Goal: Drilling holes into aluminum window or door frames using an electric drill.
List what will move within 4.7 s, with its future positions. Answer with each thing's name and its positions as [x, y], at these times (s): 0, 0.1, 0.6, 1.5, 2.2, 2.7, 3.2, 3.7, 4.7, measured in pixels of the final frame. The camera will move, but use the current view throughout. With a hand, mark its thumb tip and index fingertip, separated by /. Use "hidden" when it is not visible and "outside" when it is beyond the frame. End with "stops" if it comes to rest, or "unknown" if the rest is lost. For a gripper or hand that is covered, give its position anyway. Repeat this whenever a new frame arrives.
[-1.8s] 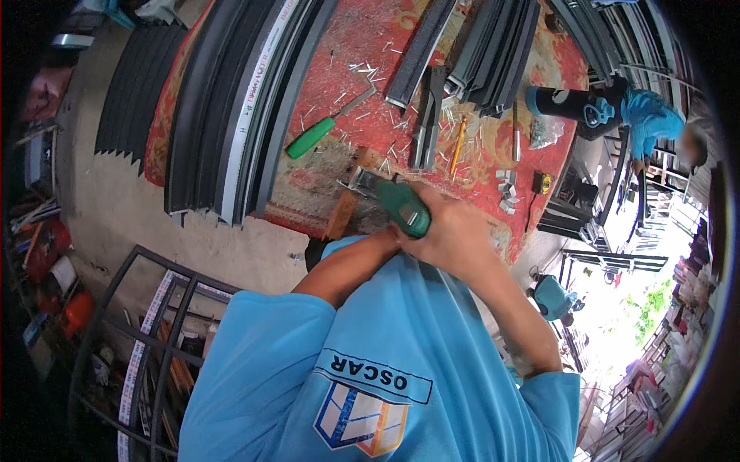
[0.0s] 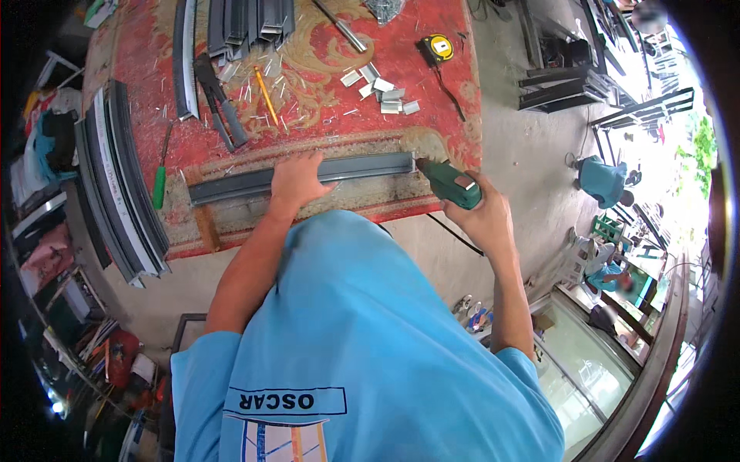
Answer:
green electric drill: [451, 184] [452, 183] [451, 180] [451, 175] [449, 173] [445, 163] [442, 168] [456, 155] [448, 194]
right hand: [449, 205]/[467, 176] [450, 205]/[467, 177] [450, 201]/[465, 173] [453, 193]/[463, 169] [452, 191]/[461, 168] [447, 182]/[458, 160] [446, 188]/[454, 159] [455, 171]/[462, 156] [445, 215]/[460, 185]

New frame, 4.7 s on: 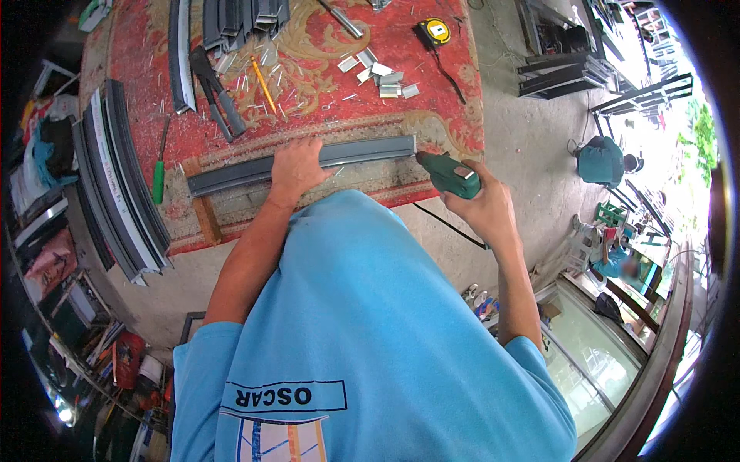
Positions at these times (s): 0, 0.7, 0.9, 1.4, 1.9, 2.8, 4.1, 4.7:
left hand: [334, 171]/[316, 146] [331, 172]/[316, 147] [333, 171]/[317, 147] [333, 173]/[316, 146] [333, 171]/[317, 147] [335, 172]/[318, 148] [320, 167]/[299, 148] [316, 158]/[294, 137]
right hand: [449, 196]/[463, 166] [450, 192]/[462, 164] [451, 196]/[464, 166] [449, 198]/[464, 168] [448, 196]/[461, 167] [454, 184]/[465, 160] [454, 200]/[471, 181] [437, 187]/[444, 176]

